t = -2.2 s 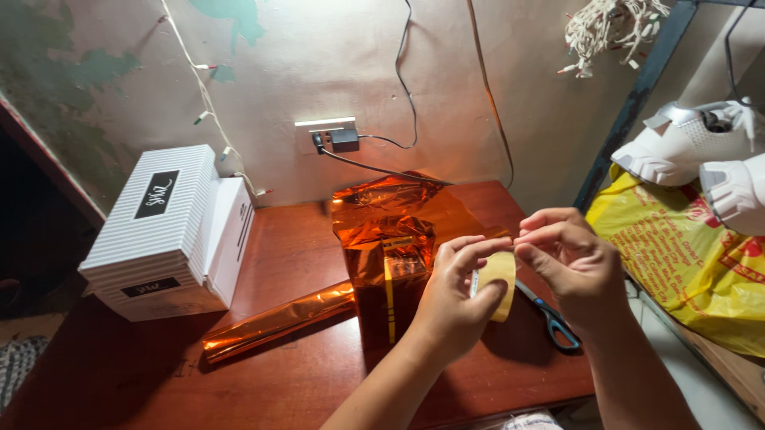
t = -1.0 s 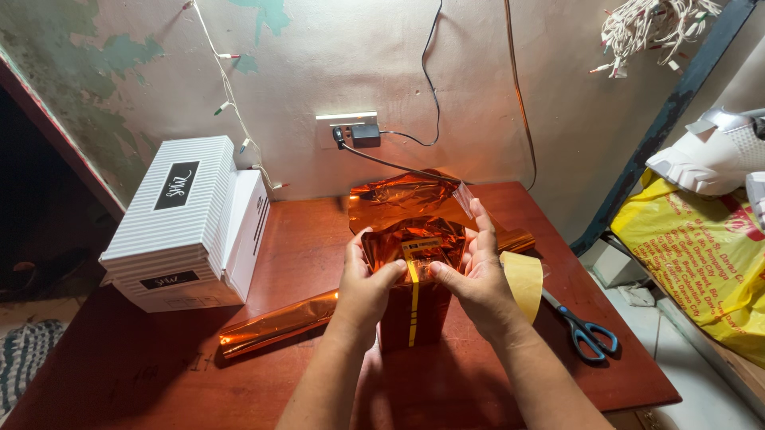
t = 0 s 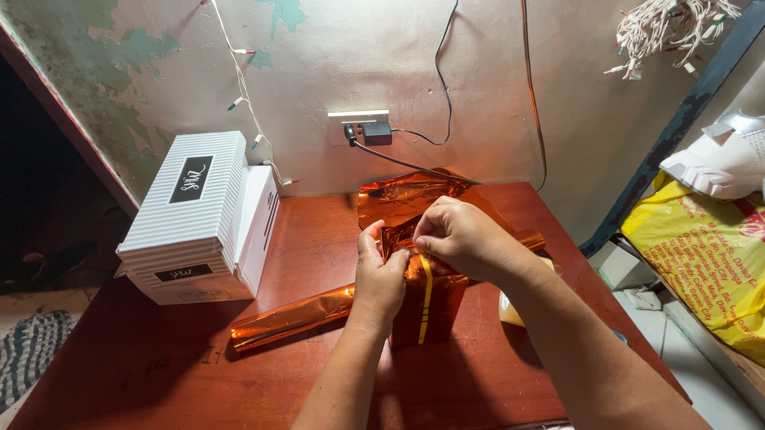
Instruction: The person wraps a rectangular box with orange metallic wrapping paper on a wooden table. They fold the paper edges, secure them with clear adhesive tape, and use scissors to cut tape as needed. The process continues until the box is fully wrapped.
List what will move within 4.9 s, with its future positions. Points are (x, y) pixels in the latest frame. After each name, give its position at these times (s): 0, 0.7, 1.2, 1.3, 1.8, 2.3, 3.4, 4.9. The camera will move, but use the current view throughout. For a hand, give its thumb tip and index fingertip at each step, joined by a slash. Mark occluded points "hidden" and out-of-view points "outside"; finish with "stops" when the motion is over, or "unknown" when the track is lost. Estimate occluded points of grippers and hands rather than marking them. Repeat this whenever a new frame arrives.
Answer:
left hand: (405, 250)/(386, 222) (404, 249)/(385, 223) (406, 249)/(384, 221) (405, 247)/(385, 220) (405, 246)/(384, 221) (399, 244)/(384, 221) (402, 258)/(379, 228) (405, 270)/(383, 257)
right hand: (418, 241)/(424, 245) (414, 255)/(415, 242) (412, 255)/(426, 204) (415, 255)/(433, 197) (422, 237)/(436, 196) (416, 244)/(437, 177) (454, 246)/(440, 234) (459, 256)/(451, 234)

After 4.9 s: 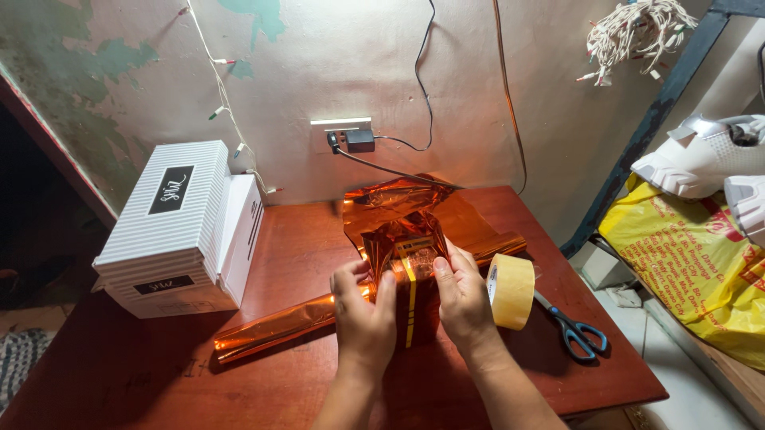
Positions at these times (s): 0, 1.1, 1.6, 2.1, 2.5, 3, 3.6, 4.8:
left hand: (388, 274)/(366, 262) (393, 261)/(383, 259) (409, 282)/(400, 254) (392, 255)/(374, 243) (386, 251)/(380, 247) (387, 255)/(386, 253) (393, 272)/(390, 256) (414, 288)/(406, 247)
right hand: (440, 259)/(432, 238) (433, 267)/(437, 240) (433, 268)/(444, 240) (428, 264)/(423, 237) (401, 260)/(398, 249) (427, 241)/(414, 222) (410, 273)/(403, 243) (415, 269)/(418, 235)

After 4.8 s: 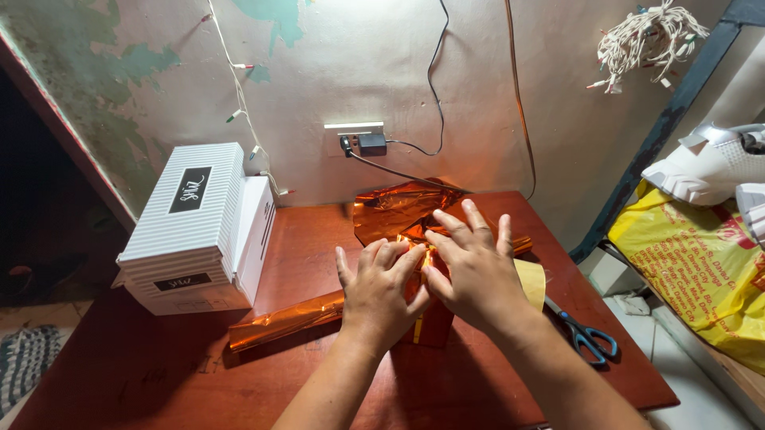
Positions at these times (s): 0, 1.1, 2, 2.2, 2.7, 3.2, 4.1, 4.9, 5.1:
box wrapped in orange metallic paper: (428, 295) (419, 289) (435, 287) (438, 283) (427, 277) stops
roll of clear adhesive tape: (530, 287) (530, 287) (530, 287) (530, 287) (530, 287) (530, 287) (551, 289) (553, 296) (554, 297)
left hand: (427, 289)/(420, 249) (413, 279)/(401, 230) (424, 293)/(415, 246) (430, 291)/(428, 243) (420, 292)/(389, 226) (506, 300)/(514, 276) (537, 276)/(533, 262) (533, 255)/(530, 253) (530, 253)/(529, 258)
right hand: (428, 271)/(432, 238) (408, 290)/(402, 267) (448, 264)/(445, 232) (494, 266)/(490, 230) (567, 300)/(571, 273) (575, 289)/(576, 275) (532, 314)/(534, 295) (533, 311)/(530, 299) (535, 306)/(529, 295)

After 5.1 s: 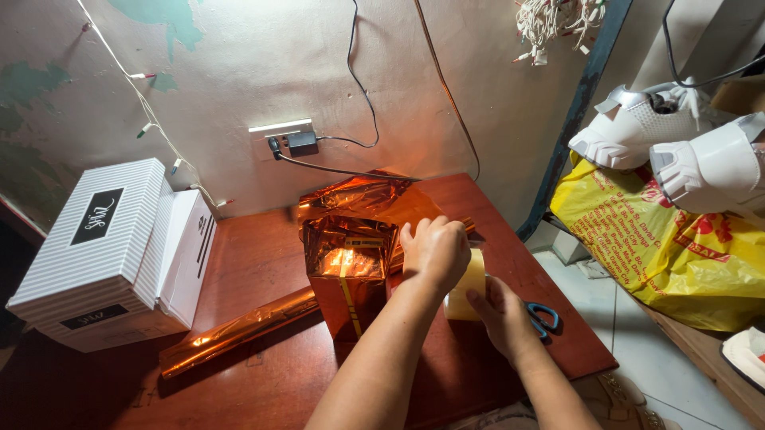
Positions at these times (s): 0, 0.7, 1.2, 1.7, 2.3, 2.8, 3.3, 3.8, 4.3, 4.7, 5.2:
blue-handled scissors: (539, 317) (539, 317) (539, 317) (539, 317) (539, 317) (539, 317) (539, 317) (539, 317) (525, 310) (572, 290) (527, 251)
left hand: (457, 240)/(458, 245) (453, 242)/(461, 239) (448, 263)/(458, 257) (451, 268)/(460, 261) (455, 259)/(466, 241) (460, 248)/(458, 243) (465, 244)/(464, 240) (489, 239)/(472, 232) (486, 239)/(471, 241) (487, 242)/(471, 227) (480, 239)/(472, 232)
right hand: (470, 291)/(466, 280) (466, 287)/(464, 281) (468, 285)/(463, 287) (466, 286)/(460, 287) (466, 281)/(459, 284) (465, 277)/(459, 283) (463, 276)/(461, 287) (490, 267)/(480, 273) (538, 330)/(549, 323) (570, 309)/(570, 298) (540, 289)/(552, 257)

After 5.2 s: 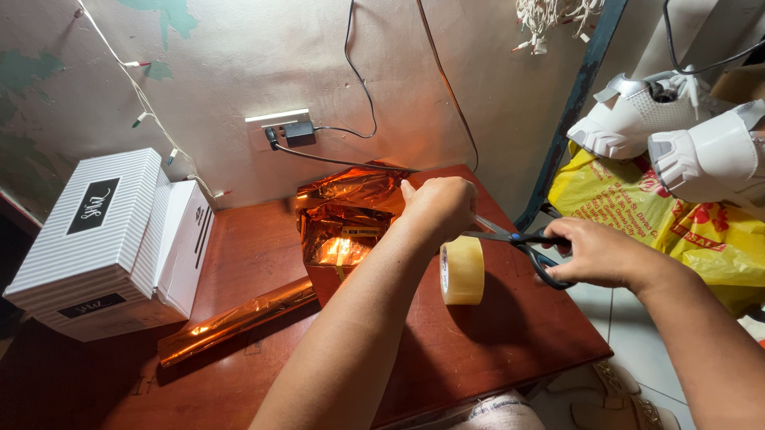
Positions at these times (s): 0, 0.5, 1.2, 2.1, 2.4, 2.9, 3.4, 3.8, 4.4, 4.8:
box wrapped in orange metallic paper: (341, 258) (341, 258) (341, 258) (341, 258) (341, 258) (341, 258) (341, 258) (346, 283) stops
blue-handled scissors: (524, 241) (517, 240) (523, 242) (518, 294) (493, 307) stops
piece of clear tape: hidden hidden hidden (493, 253) (482, 249) (436, 244) (410, 190) (334, 196) stops
left hand: (477, 229)/(469, 222) (471, 224)/(470, 221) (479, 188)/(479, 164) (484, 278)/(481, 257) (468, 287)/(463, 258) (434, 278)/(428, 247) (316, 253)/(311, 228) (332, 264)/(307, 213) (353, 298)/(306, 266) (347, 301)/(317, 264)
right hand: (537, 279)/(549, 247) (531, 271)/(544, 257) (538, 259)/(545, 265) (528, 313)/(542, 299) (522, 246)/(502, 231) (446, 248)/(442, 235) (434, 221)/(442, 181) (349, 270)/(352, 199) (348, 274)/(339, 198) (352, 279)/(345, 202)

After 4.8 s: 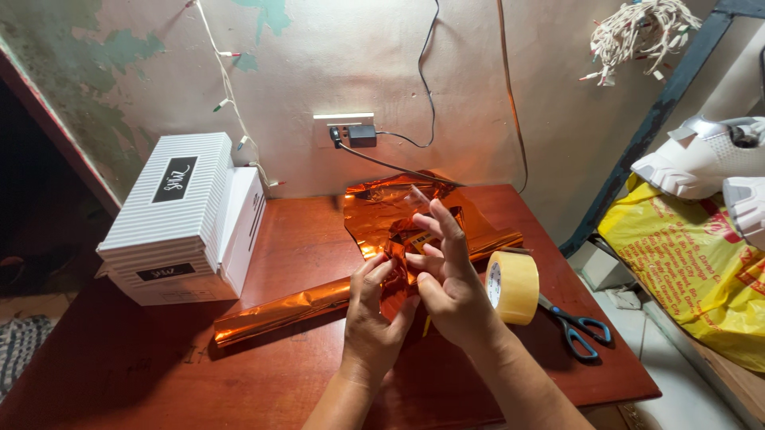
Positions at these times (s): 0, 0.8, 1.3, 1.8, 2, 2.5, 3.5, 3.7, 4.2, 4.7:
box wrapped in orange metallic paper: (414, 284) (413, 282) (419, 280) (418, 286) (422, 286) (420, 290) (419, 287) (419, 289) (422, 286) (430, 277)
piece of clear tape: (420, 195) (397, 206) (420, 196) (430, 200) (435, 244) (417, 262) hidden hidden hidden hidden
left hand: (413, 299)/(392, 259) (415, 299)/(399, 264) (414, 304)/(405, 263) (409, 265)/(405, 249) (414, 271)/(410, 250) (416, 274)/(411, 251) (414, 274)/(409, 248) (417, 276)/(410, 249) (415, 273)/(414, 237) (417, 278)/(433, 251)
right hand: (426, 278)/(434, 203) (408, 288)/(425, 218) (422, 271)/(440, 206) (442, 243)/(444, 195) (449, 230)/(440, 228) (426, 250)/(424, 248) (415, 261)/(433, 239) (412, 256)/(441, 223) (431, 235)/(446, 223) (484, 229)/(479, 221)

